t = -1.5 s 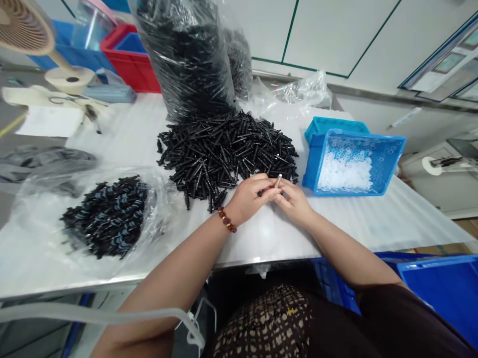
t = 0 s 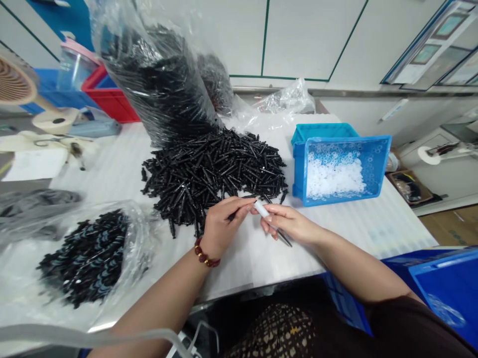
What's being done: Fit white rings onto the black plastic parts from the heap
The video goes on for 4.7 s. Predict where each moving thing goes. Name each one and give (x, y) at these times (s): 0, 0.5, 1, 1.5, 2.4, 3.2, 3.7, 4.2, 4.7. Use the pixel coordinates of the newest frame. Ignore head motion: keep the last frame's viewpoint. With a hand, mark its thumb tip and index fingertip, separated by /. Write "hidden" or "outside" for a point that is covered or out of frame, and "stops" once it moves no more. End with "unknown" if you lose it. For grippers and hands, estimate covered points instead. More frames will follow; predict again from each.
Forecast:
white-tipped metal ring applicator tool: (269, 218) (268, 217) (276, 205) (413, 185) (260, 199) (267, 210) (265, 215) stops
black plastic part: (233, 214) (236, 210) (246, 219) (241, 202) (240, 199) (254, 209) (252, 215) stops
left hand: (251, 205)/(258, 202) (250, 205)/(254, 204) (258, 216)/(261, 216) (246, 212)/(247, 200) (233, 193)/(235, 189) (249, 212)/(252, 213) (256, 216)/(257, 217) (253, 213)/(261, 211) (254, 214)/(260, 212)
right hand: (264, 217)/(253, 218) (265, 217)/(252, 215) (263, 216)/(264, 212) (366, 180)/(362, 183) (259, 201)/(267, 211) (263, 213)/(271, 218) (260, 218)/(267, 219) stops

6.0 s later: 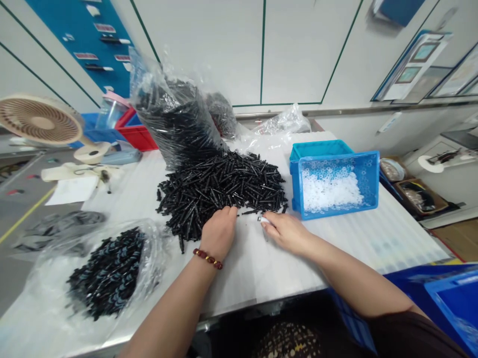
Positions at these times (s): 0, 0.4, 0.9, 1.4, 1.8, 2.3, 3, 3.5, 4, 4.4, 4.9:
white-tipped metal ring applicator tool: (264, 220) (265, 220) (265, 225) (264, 231) (265, 230) (264, 230) (268, 224) (264, 222) (264, 221) (264, 224) (262, 233)
black plastic part: hidden (231, 212) (248, 225) (249, 231) (248, 230) (247, 230) (235, 214) hidden hidden hidden hidden
black plastic part: hidden hidden hidden hidden hidden hidden hidden (238, 218) (245, 219) (249, 224) (248, 234)
left hand: (234, 218)/(234, 218) (236, 214)/(236, 210) (247, 227)/(251, 226) (253, 231)/(255, 230) (253, 232)/(256, 230) (251, 231)/(258, 229) (240, 218)/(242, 210) (234, 216)/(234, 217) (240, 217)/(246, 218) (246, 225)/(247, 226) (250, 235)/(252, 236)
right hand: (262, 223)/(264, 226) (264, 223)/(267, 228) (263, 228)/(267, 230) (260, 233)/(266, 234) (259, 233)/(266, 233) (262, 233)/(265, 234) (262, 225)/(268, 229) (260, 226)/(265, 226) (264, 224)/(265, 227) (263, 227)/(265, 230) (260, 236)/(265, 237)

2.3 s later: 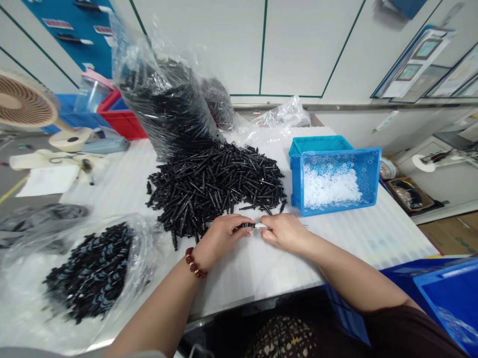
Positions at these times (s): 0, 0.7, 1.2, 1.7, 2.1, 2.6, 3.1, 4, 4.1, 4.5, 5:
black plastic part: (245, 226) (233, 210) hidden hidden hidden hidden hidden hidden hidden hidden hidden
black plastic part: hidden hidden (235, 213) (243, 215) (248, 220) (246, 230) (245, 226) (216, 207) hidden hidden hidden
black plastic part: hidden hidden hidden hidden hidden hidden hidden (247, 208) (247, 208) (247, 214) (246, 218)
left hand: (249, 227)/(256, 225) (238, 214)/(240, 205) (231, 211)/(231, 212) (238, 212)/(243, 214) (244, 221)/(245, 222) (248, 232)/(250, 232) (240, 231)/(253, 226) (233, 207)/(233, 207) (238, 207)/(237, 211) (242, 217)/(246, 216) (243, 219)/(248, 217)

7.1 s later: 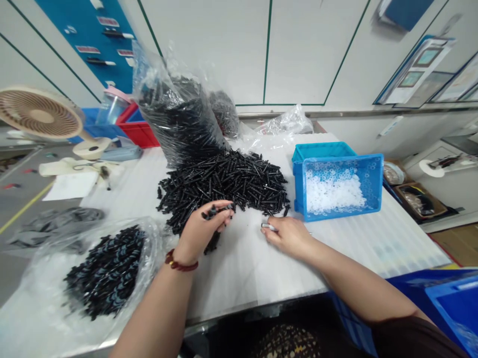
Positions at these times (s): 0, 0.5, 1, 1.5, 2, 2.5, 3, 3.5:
white-tipped metal ring applicator tool: (269, 227) (266, 229) (264, 223) (262, 231) (261, 234) (265, 235) (262, 233) (261, 234)
bunch of black plastic parts: hidden hidden (238, 224) (240, 229) (241, 232) (243, 234) (240, 231) (239, 232)
left hand: (232, 212)/(233, 207) (231, 219)/(229, 222) (245, 224)/(250, 217) (249, 230)/(249, 230) (251, 234)/(251, 234) (253, 235)/(256, 233) (250, 232)/(253, 232) (250, 232)/(253, 233)
right hand: (262, 229)/(269, 232) (259, 231)/(267, 233) (266, 227)/(264, 230) (265, 234)/(261, 235) (264, 239)/(262, 241) (261, 238)/(265, 241) (266, 237)/(261, 240) (267, 238)/(261, 241)

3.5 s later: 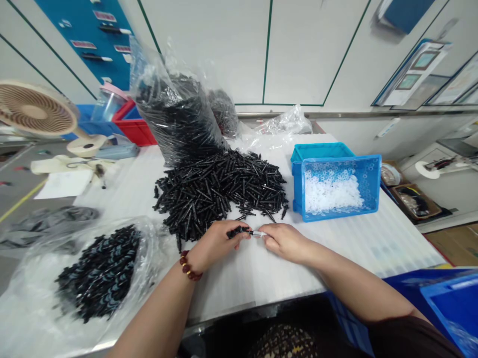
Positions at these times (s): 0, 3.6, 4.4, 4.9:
white-tipped metal ring applicator tool: (260, 234) (267, 221) (262, 230) (263, 236)
bunch of black plastic parts: (238, 232) (229, 215) (236, 230) (242, 237)
left hand: (249, 233)/(251, 233) (237, 217)/(241, 216) (246, 229)/(248, 231) (252, 237)/(253, 237)
right hand: (265, 238)/(259, 241) (265, 229)/(263, 226) (266, 232)/(267, 237) (259, 238)/(266, 241)

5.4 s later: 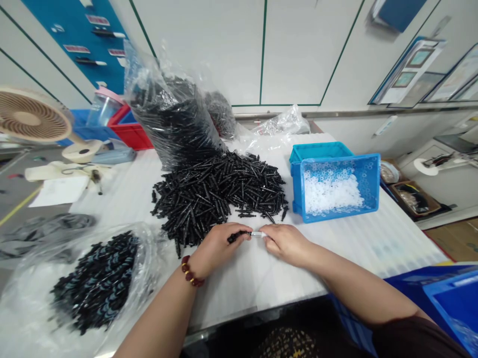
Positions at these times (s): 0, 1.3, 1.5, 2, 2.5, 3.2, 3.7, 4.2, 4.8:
bunch of black plastic parts: (238, 236) (203, 216) (210, 216) (243, 225) (234, 230) (242, 241) (235, 237) (235, 239) (239, 241)
left hand: (248, 234)/(254, 232) (220, 208)/(218, 217) (230, 215)/(223, 217) (238, 224)/(243, 223) (242, 229)/(245, 230) (252, 241)/(256, 241) (245, 236)/(252, 235) (245, 237)/(251, 236) (247, 242)/(254, 240)
right hand: (265, 238)/(259, 238) (263, 232)/(268, 236) (264, 232)/(264, 233) (266, 229)/(257, 221) (267, 233)/(268, 237) (258, 243)/(270, 245) (265, 238)/(258, 240) (264, 239)/(264, 242) (258, 241)/(271, 241)

